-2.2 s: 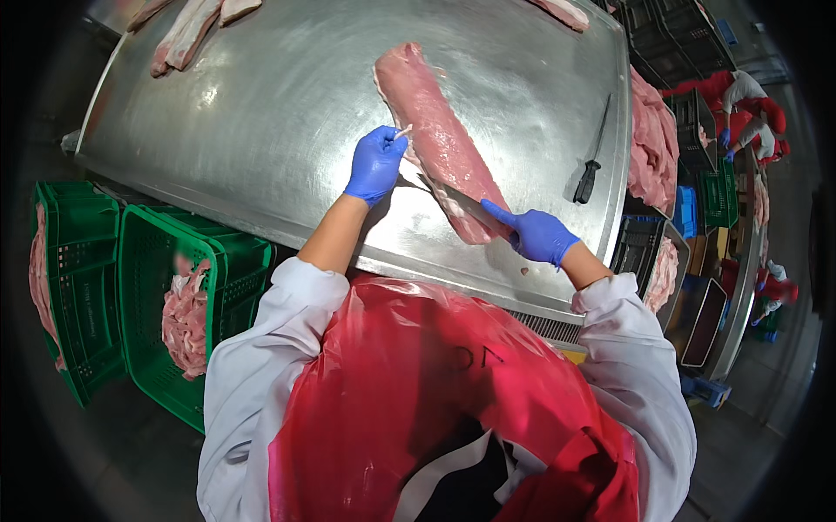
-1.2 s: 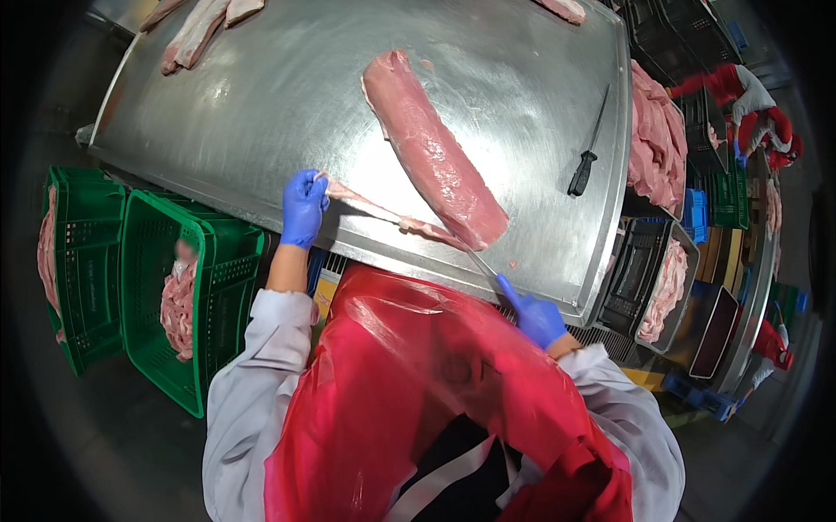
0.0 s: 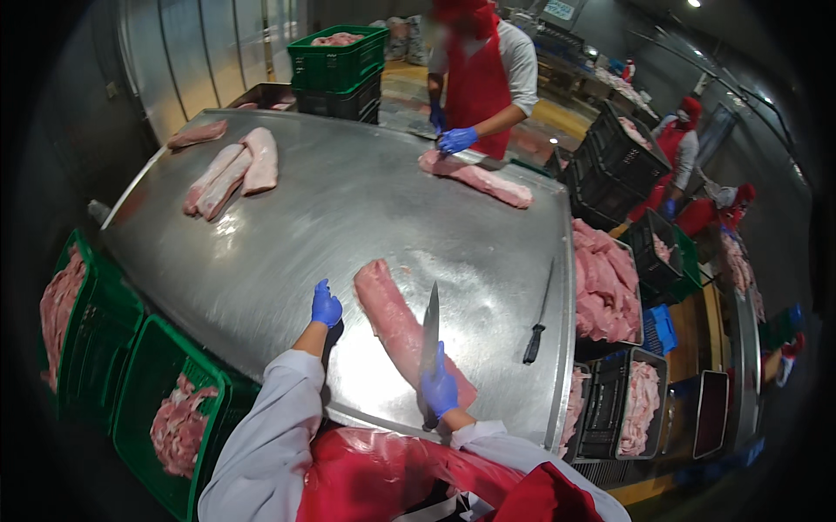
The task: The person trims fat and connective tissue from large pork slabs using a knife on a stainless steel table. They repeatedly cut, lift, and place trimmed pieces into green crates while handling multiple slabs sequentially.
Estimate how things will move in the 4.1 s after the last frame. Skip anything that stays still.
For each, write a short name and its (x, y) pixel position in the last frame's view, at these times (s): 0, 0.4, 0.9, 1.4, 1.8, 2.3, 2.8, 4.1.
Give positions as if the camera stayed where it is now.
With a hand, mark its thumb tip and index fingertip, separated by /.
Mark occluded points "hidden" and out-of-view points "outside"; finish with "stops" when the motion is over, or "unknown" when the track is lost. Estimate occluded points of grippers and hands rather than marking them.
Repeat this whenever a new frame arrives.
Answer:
large black-handled knife: (431, 352) (460, 353) (431, 321) (513, 375) (521, 419) (510, 395) (509, 363) (445, 326)
long pink pork loin: (406, 337) (421, 331) (414, 325) (432, 329) (399, 337) (379, 327) (388, 310) (388, 318)
left hand: (336, 296)/(327, 280) (372, 293)/(366, 293) (363, 299)/(362, 302) (425, 335)/(436, 318) (381, 331)/(383, 332) (383, 337)/(389, 297) (440, 304)/(433, 300) (383, 333)/(385, 297)
right hand: (425, 370)/(445, 345) (454, 367)/(475, 342) (433, 342)/(447, 311) (499, 390)/(530, 369) (506, 430)/(538, 415) (496, 410)/(516, 393) (497, 379)/(516, 362) (439, 337)/(462, 319)

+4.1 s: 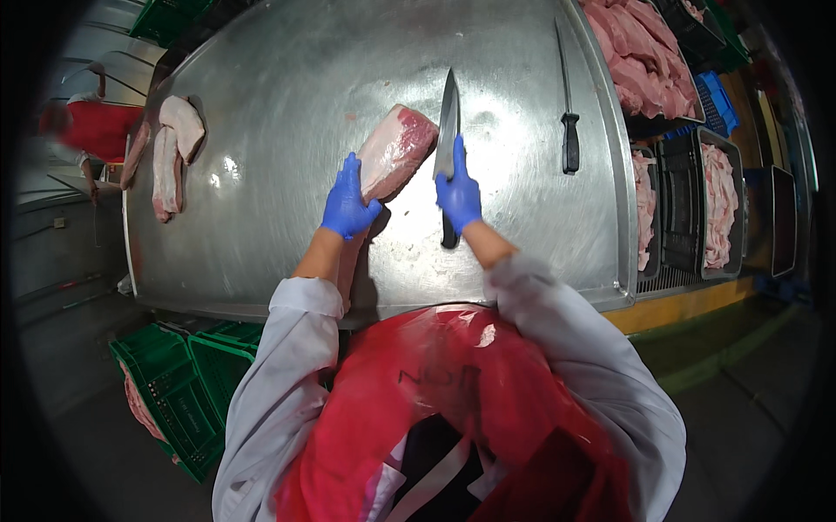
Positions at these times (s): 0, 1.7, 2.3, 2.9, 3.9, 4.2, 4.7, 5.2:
large black-handled knife: (445, 157) (563, 189) (438, 170) (406, 147) (351, 187) (344, 215) (330, 282) (516, 299)
long pink pork loin: (371, 183) (360, 178) (346, 187) (373, 179) (353, 182) stops
meaty pork trimming strip: hidden hidden hidden (393, 112) (371, 152) (350, 166) (401, 62) (417, 208)
left hand: (375, 201)/(355, 160) (454, 144)/(436, 125) (412, 137)/(412, 144) (398, 108)/(399, 115) (416, 108)/(412, 108) (406, 100)/(399, 105) (412, 76)/(402, 60) (398, 237)/(393, 233)
right hand: (443, 174)/(463, 138) (555, 217)/(581, 179) (442, 182)/(442, 140) (411, 176)/(410, 139) (361, 217)/(365, 209) (357, 242)/(352, 205) (353, 274)/(340, 246) (542, 317)/(518, 280)

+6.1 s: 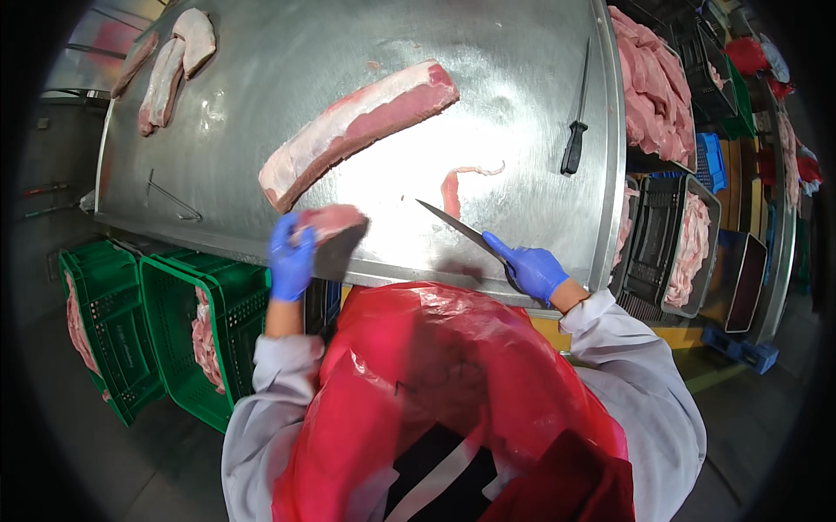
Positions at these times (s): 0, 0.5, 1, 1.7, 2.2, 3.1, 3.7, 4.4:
large black-handled knife: (477, 239) (397, 131) (645, 172) (510, 155) (460, 96) (586, 166) (501, 147) (498, 221)
long pink pork loin: (357, 125) (357, 125) (357, 125) (357, 125) (362, 120) (421, 128) stops
small fatty pork scrap: (456, 180) (432, 176) (408, 172) (663, 244) hidden hidden hidden hidden
left hand: (307, 231)/(302, 220) (166, 347)/(151, 351) (408, 206)/(420, 195) (562, 204)/(585, 166) (341, 128)/(350, 109) (419, 161)/(413, 106) (399, 160)/(407, 113) (402, 152)/(409, 114)
right hand: (514, 264)/(489, 233) (393, 160)/(410, 120) (628, 178)/(656, 170) (490, 189)/(506, 164) (452, 107)/(477, 80) (570, 172)/(607, 160) (494, 151)/(524, 127) (502, 244)/(528, 208)

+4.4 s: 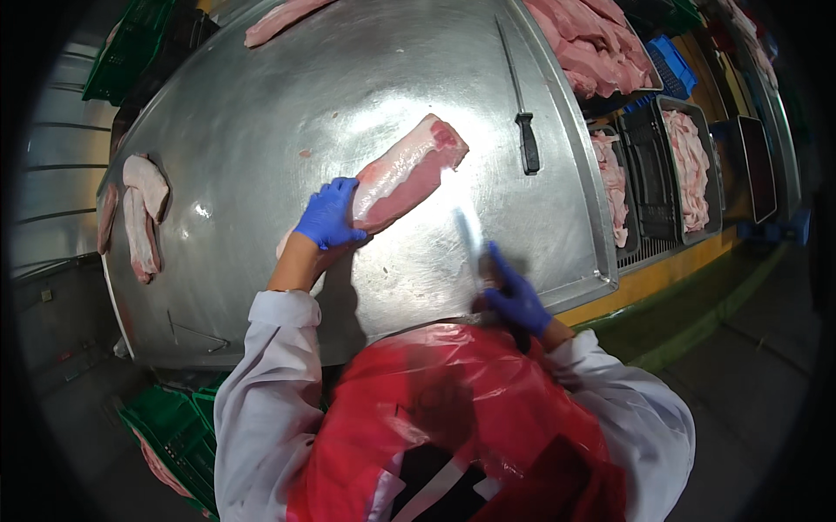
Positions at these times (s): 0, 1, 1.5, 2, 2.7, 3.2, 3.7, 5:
large black-handled knife: (481, 254) (444, 131) (430, 162) (426, 201) (395, 207) (366, 224) (350, 229) (277, 241)
long pink pork loin: (374, 191) (383, 187) (382, 192) (376, 185) (357, 173) stops
long strip of pork fat: hidden hidden (405, 138) (390, 139) (381, 138) (352, 153) (314, 188) (180, 337)
left hand: (367, 226)/(357, 186) (410, 128)/(402, 138) (410, 119)/(407, 129) (401, 110)/(400, 117) (407, 90)/(410, 94) (372, 76)/(378, 82) (343, 63)/(352, 71) (115, 279)/(131, 264)
right hand: (495, 273)/(504, 231) (442, 144)/(456, 108) (437, 178)/(435, 134) (431, 215)/(424, 171) (398, 219)/(397, 172) (366, 226)/(362, 183) (356, 235)/(348, 193) (275, 257)/(265, 222)

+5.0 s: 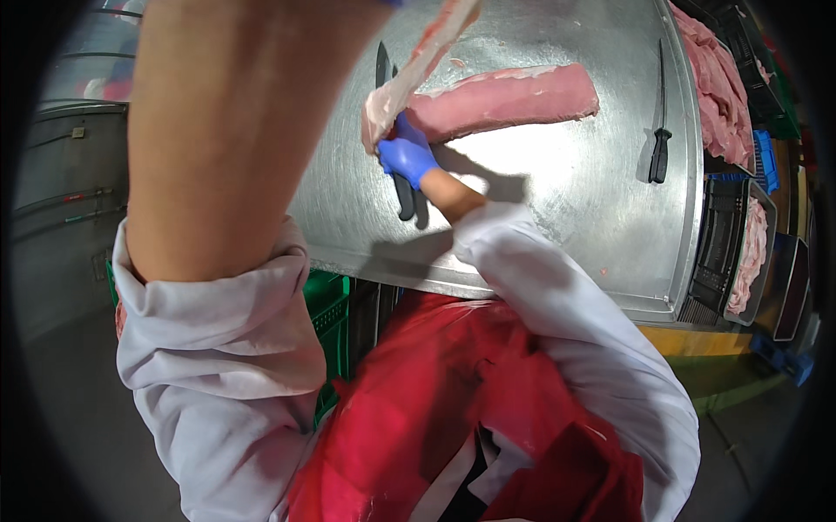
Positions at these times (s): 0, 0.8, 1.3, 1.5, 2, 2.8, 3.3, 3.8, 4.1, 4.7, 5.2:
large black-handled knife: (392, 130) (561, 90) (564, 93) (565, 128) (608, 156) (530, 112) (535, 186) (483, 172) (477, 212) (517, 148) (512, 158)
long pink pork loin: (483, 102) (469, 101) (496, 144) (499, 140) (516, 135) (486, 143) (486, 143) (486, 143) (486, 143) (486, 143) (498, 141)
long strip of pork fat: (421, 63) (738, 261) hidden hidden hidden hidden hidden hidden hidden hidden hidden
thin pink pork trimming: hidden hidden hidden hidden hidden (489, 98) (484, 89) (467, 93) (407, 94) (237, 352) hidden
left hand: outside (494, 50)/(477, 15) (464, 201)/(444, 153) (465, 198)/(445, 149) (527, 85)/(507, 77) (501, 70)/(499, 75) (492, 42)/(493, 46) (494, 27)/(486, 39) (383, 41)/(405, 36) (220, 411)/(217, 413) (461, 185)/(446, 145)
right hand: (383, 145)/(385, 107) (554, 101)/(575, 72) (563, 104)/(569, 70) (566, 143)/(568, 105) (603, 178)/(617, 131) (540, 131)/(527, 90) (535, 196)/(528, 149) (484, 175)/(484, 131) (489, 233)/(478, 185) (526, 173)/(521, 122) (527, 189)/(518, 145)

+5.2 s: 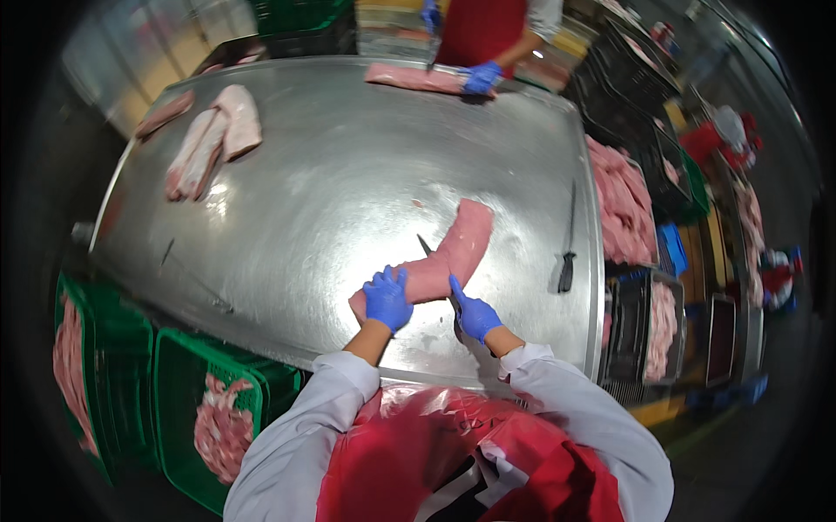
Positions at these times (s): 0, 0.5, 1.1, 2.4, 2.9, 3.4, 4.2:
large black-handled knife: (449, 283) (494, 356) (598, 354) (601, 365) (590, 325) (559, 317) (493, 291)
long pink pork loin: (438, 269) (461, 247) (669, 152) (712, 234) hidden hidden hidden
left hand: (407, 304)/(397, 270) (376, 271)/(377, 253) (654, 162)/(623, 140) (731, 197)/(725, 154) (568, 502)/(599, 467) (561, 498)/(590, 462) (245, 157)/(225, 150)
right hand: (460, 308)/(455, 273) (497, 393)/(510, 360) (586, 386)/(607, 361) (588, 399)/(608, 375) (587, 355)/(602, 324) (561, 348)/(571, 316) (489, 315)/(507, 285)

